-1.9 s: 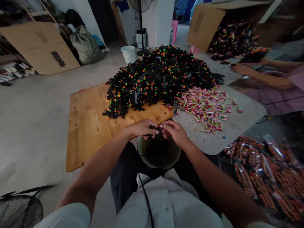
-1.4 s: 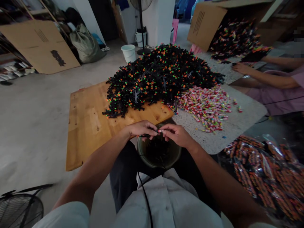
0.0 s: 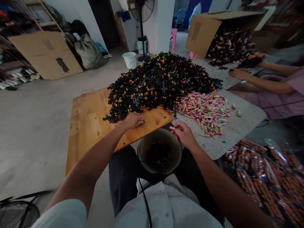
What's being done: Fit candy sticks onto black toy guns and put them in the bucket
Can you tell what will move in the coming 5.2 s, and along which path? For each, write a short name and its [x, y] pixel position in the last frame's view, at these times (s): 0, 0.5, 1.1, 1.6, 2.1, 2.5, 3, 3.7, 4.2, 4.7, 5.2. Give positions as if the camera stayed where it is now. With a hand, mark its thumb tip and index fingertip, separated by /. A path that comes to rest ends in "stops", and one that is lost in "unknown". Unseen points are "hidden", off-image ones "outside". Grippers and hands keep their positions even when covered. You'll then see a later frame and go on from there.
black toy gun: [142, 121] [143, 126] [150, 127] [152, 132] hidden hidden hidden hidden hidden hidden hidden
pink candy stick: [173, 128] [162, 129] [161, 128] [161, 130] hidden hidden hidden hidden hidden hidden hidden
black toy gun: hidden hidden hidden hidden hidden hidden [139, 112] [152, 126] [159, 130] stops
pink candy stick: hidden hidden hidden hidden hidden hidden [199, 130] [167, 130] [169, 128] [168, 127] [168, 130]
left hand: [143, 122]/[142, 122] [146, 129]/[142, 126] [156, 133]/[156, 129] [157, 136]/[159, 134] [144, 120]/[148, 117] [135, 114]/[137, 113] [141, 113]/[140, 113] [152, 117]/[160, 123] [162, 133]/[160, 127] stops
right hand: [173, 128]/[174, 128] [160, 129]/[162, 129] [160, 128]/[160, 128] [161, 129]/[160, 129] [189, 129]/[187, 126] [202, 135]/[200, 133] [197, 131]/[195, 128] [167, 129]/[167, 130] [167, 127]/[166, 127] [171, 127]/[170, 127] [171, 130]/[169, 129]

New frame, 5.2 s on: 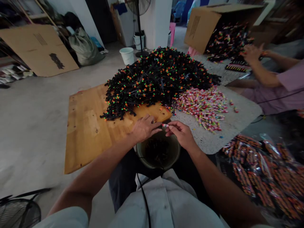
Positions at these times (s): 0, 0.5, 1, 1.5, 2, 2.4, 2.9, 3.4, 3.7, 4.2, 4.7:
black toy gun: [158, 127] [159, 135] hidden hidden hidden hidden hidden hidden hidden hidden hidden
pink candy stick: [166, 126] [166, 136] hidden hidden hidden hidden hidden hidden hidden hidden hidden
black toy gun: hidden hidden [131, 115] [133, 112] [148, 121] [155, 122] [155, 123] [155, 125] [155, 126] hidden hidden
pink candy stick: hidden hidden [200, 122] [182, 123] [165, 120] [164, 124] [166, 125] [165, 125] [162, 126] hidden hidden
left hand: [161, 130]/[159, 124] [161, 138]/[162, 127] [130, 118]/[135, 114] [135, 113]/[136, 111] [153, 119]/[152, 119] [156, 123]/[159, 117] [157, 124]/[159, 118] [157, 125]/[159, 122] [156, 127]/[159, 124] [136, 117]/[137, 114] [136, 113]/[134, 108]
right hand: [169, 126]/[167, 126] [169, 136]/[168, 136] [199, 121]/[202, 122] [180, 123]/[180, 124] [162, 120]/[163, 122] [161, 126]/[162, 124] [163, 126]/[163, 124] [164, 126]/[162, 124] [164, 127]/[160, 125] [190, 118]/[191, 117] [190, 121]/[193, 117]

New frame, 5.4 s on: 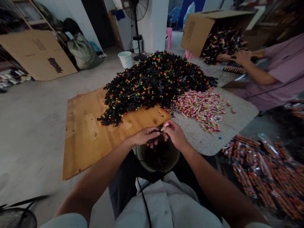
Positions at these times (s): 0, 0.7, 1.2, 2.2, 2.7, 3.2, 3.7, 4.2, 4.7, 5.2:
black toy gun: [155, 135] [154, 133] [153, 135] [151, 142] [155, 148] hidden hidden hidden hidden hidden
pink candy stick: [165, 127] [165, 127] [162, 129] [162, 139] [163, 147] hidden hidden hidden hidden hidden
black toy gun: hidden hidden hidden hidden hidden hidden [118, 121] [134, 123] [147, 131] [149, 133]
pink candy stick: hidden hidden hidden hidden hidden [202, 126] [188, 122] [160, 131] [158, 132] [159, 133]
left hand: [161, 136]/[161, 137] [160, 134]/[159, 135] [160, 136]/[160, 137] [160, 143]/[158, 145] [157, 149]/[158, 148] unknown
right hand: [162, 127]/[165, 127] [163, 128]/[160, 128] [162, 131]/[157, 129] [163, 140]/[157, 140] [170, 141]/[165, 139] [200, 126]/[202, 126] [185, 125]/[186, 123] [158, 132]/[159, 132] [155, 133]/[155, 132] [155, 134]/[156, 135]

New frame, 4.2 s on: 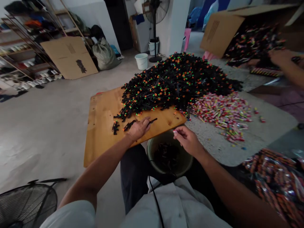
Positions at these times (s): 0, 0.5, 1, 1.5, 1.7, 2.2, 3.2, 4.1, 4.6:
black toy gun: [149, 122] [163, 131] [164, 133] [164, 134] [165, 134] [166, 138] hidden hidden hidden
black toy gun: [130, 125] [131, 125] [131, 125] [131, 125] [131, 125] [131, 125] [140, 124] [168, 133] [170, 135]
left hand: [149, 125]/[150, 122] [165, 134]/[164, 126] [167, 137]/[166, 127] [166, 136]/[166, 129] [166, 136]/[167, 131] [170, 141]/[170, 136] [145, 126]/[142, 123] [173, 135]/[171, 136] [176, 137]/[175, 138]
right hand: [174, 133]/[175, 133] [172, 134]/[171, 133] [172, 135]/[172, 136] [173, 135]/[172, 136] [172, 135]/[172, 136] [175, 134]/[175, 135] [224, 136]/[222, 136] [175, 135]/[176, 133] [179, 134]/[180, 133]

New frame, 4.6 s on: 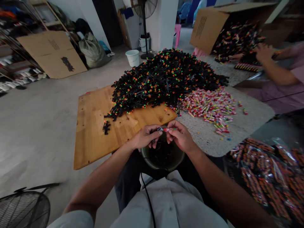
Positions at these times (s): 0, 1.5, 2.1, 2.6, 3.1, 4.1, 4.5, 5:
pink candy stick: [169, 129] [169, 135] [167, 136] hidden hidden hidden hidden hidden
black toy gun: [106, 127] [106, 127] [106, 127] [106, 129] [115, 127] [141, 131] [155, 134] [156, 137]
pink candy stick: hidden hidden hidden hidden [201, 126] [164, 131] [163, 131] [162, 135]
left hand: [164, 133]/[164, 134] [166, 137]/[164, 139] [154, 136]/[155, 133] [107, 123]/[101, 124] [113, 118]/[113, 118] [150, 133]/[151, 132] [157, 136]/[160, 128] [157, 137]/[159, 132]

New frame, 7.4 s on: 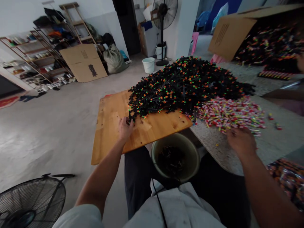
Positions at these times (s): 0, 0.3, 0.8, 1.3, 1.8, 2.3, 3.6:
black toy gun: [130, 119] [148, 120] [167, 126] [167, 126] [167, 127] [169, 128] [156, 136]
pink candy stick: hidden [201, 128] [176, 136] [179, 135] [182, 137] [183, 138] [161, 141]
left hand: [132, 120]/[129, 122] [152, 124]/[148, 124] [172, 126]/[172, 129] unknown
right hand: [228, 130]/[225, 132] [206, 127]/[201, 127] [180, 136]/[180, 134] [183, 134]/[182, 136] [183, 136]/[184, 137] [182, 139]/[183, 137] [208, 132]/[206, 131]

